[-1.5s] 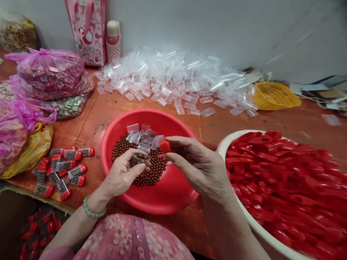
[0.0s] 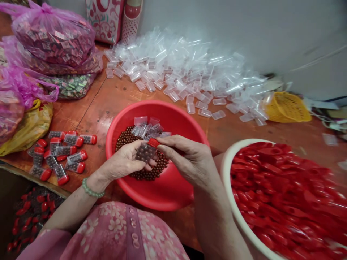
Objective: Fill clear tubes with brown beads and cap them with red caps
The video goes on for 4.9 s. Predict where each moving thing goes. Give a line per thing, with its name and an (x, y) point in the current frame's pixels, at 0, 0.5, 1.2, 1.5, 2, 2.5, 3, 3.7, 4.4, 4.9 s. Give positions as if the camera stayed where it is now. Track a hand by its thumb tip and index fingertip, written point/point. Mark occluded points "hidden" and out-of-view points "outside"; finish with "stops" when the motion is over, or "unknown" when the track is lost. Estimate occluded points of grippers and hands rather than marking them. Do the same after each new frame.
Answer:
clear plastic tube: (145, 152) (146, 153) (147, 152) (146, 153) (146, 153) (145, 154) (145, 151) (144, 148) (141, 152) (136, 152)
red cap: (154, 143) (149, 140) (158, 145) (156, 148) (152, 145) (153, 144) (160, 147) (152, 140) (144, 139) (144, 139)
left hand: (153, 167)/(157, 149) (150, 167)/(156, 155) (156, 159)/(156, 156) (156, 159)/(155, 157) (155, 162)/(155, 154) (154, 169)/(155, 154) (152, 162)/(156, 151) (148, 159)/(153, 149) (148, 145)/(148, 150) (142, 134)/(143, 148)
right hand: (159, 147)/(154, 143) (154, 145)/(149, 141) (163, 148)/(157, 145) (163, 150)/(155, 149) (160, 148)/(153, 145) (160, 148)/(152, 146) (166, 149)/(159, 149) (158, 142)/(152, 136) (148, 144)/(143, 141) (141, 156)/(137, 145)

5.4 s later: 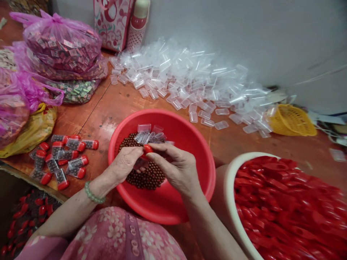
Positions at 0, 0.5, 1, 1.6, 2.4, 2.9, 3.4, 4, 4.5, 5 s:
clear plastic tube: (142, 162) (138, 158) (140, 163) (142, 158) (145, 160) (143, 164) (126, 184) (67, 160) stops
red cap: (147, 149) (141, 147) (144, 152) (145, 150) (148, 149) (146, 151) (128, 169) (71, 152) stops
left hand: (147, 147)/(148, 160) (130, 129)/(158, 147) (146, 143)/(162, 156) (158, 165)/(158, 148) (148, 147)/(156, 155) (144, 144)/(152, 158) (124, 157)/(131, 173) (110, 150)/(113, 144) (136, 152)/(140, 151) (135, 150)/(140, 150)
right hand: (150, 154)/(149, 148) (131, 167)/(139, 144) (137, 167)/(139, 146) (141, 167)/(142, 145) (139, 161)/(145, 140) (135, 168)/(139, 145) (130, 178)/(126, 154) (154, 154)/(153, 152) (158, 155)/(156, 154) (137, 178)/(130, 174)

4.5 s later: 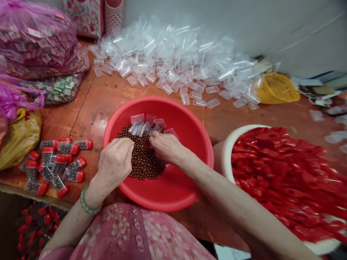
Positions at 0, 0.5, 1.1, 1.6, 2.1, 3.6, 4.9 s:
clear plastic tube: hidden hidden (138, 153) (137, 145) (158, 155) (145, 157) (139, 155)
red cap: hidden hidden hidden hidden hidden (152, 151) (142, 148)
left hand: (131, 147)/(135, 146) (130, 146)/(135, 145) (139, 163)/(139, 137) (146, 153)/(143, 144) (164, 161)/(160, 153) (154, 165)/(156, 157) (150, 161)/(151, 157)
right hand: (155, 145)/(152, 145) (137, 172)/(130, 169) (143, 164)/(129, 149) (192, 162)/(178, 154) (249, 153)/(238, 148) (162, 154)/(159, 150) (154, 152)/(151, 152)

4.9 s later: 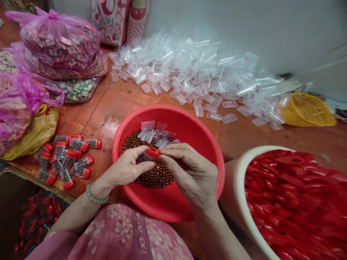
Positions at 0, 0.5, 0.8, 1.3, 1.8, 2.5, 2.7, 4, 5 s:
clear plastic tube: (147, 158) (147, 160) (145, 159) (143, 158) (144, 159) (143, 160) (144, 160) (144, 161) (140, 159)
red cap: (152, 152) (152, 153) (151, 149) (148, 148) (151, 149) (148, 147) (149, 149) (152, 150) (146, 149)
left hand: (158, 166)/(160, 162) (160, 162)/(156, 165) (148, 141)/(153, 161) (145, 137)/(154, 158) (148, 138)/(153, 156) (144, 136)/(157, 158) (142, 134)/(163, 154) (147, 138)/(154, 165) (145, 139)/(152, 154)
right hand: (164, 157)/(161, 157) (154, 168)/(155, 158) (139, 173)/(150, 148) (141, 165)/(146, 146) (159, 148)/(168, 138) (132, 172)/(145, 136) (134, 165)/(143, 139) (153, 155)/(151, 144) (132, 166)/(141, 140)

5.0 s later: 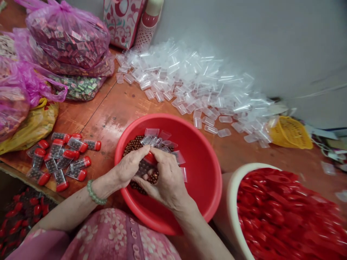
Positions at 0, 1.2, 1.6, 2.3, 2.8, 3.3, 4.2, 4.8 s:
clear plastic tube: (144, 167) (145, 168) (145, 168) (87, 155) (81, 142) stops
red cap: (150, 157) (147, 157) (149, 157) (96, 156) (87, 148) stops
left hand: (149, 146)/(155, 163) (148, 148)/(153, 160) (149, 144)/(155, 165) (98, 153)/(100, 147) (88, 150)/(88, 141) (128, 157)/(125, 139) (125, 172)/(123, 149) (129, 154)/(127, 145)
right hand: (134, 173)/(147, 147) (140, 172)/(146, 149) (140, 173)/(148, 149) (168, 154)/(165, 151) (177, 154)/(176, 149) (158, 161)/(154, 161) (153, 166)/(150, 167) (129, 186)/(125, 174)

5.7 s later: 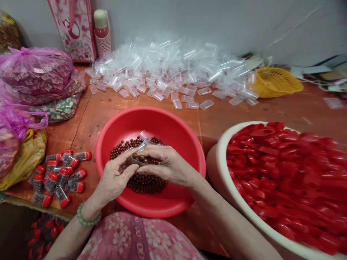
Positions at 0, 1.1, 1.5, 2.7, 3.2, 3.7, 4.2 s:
clear plastic tube: (138, 159) (126, 164) hidden (137, 158) (144, 168) (140, 166) (136, 169)
red cap: hidden hidden hidden (188, 146) (161, 146) (143, 155) (138, 159)
left hand: (139, 166)/(141, 150) (138, 170)/(137, 163) unknown
right hand: (137, 171)/(134, 162) (157, 179)/(152, 172) (263, 163)/(255, 161) (181, 153)/(186, 145) (159, 151)/(158, 142) (147, 158)/(143, 152) (144, 161)/(141, 161)

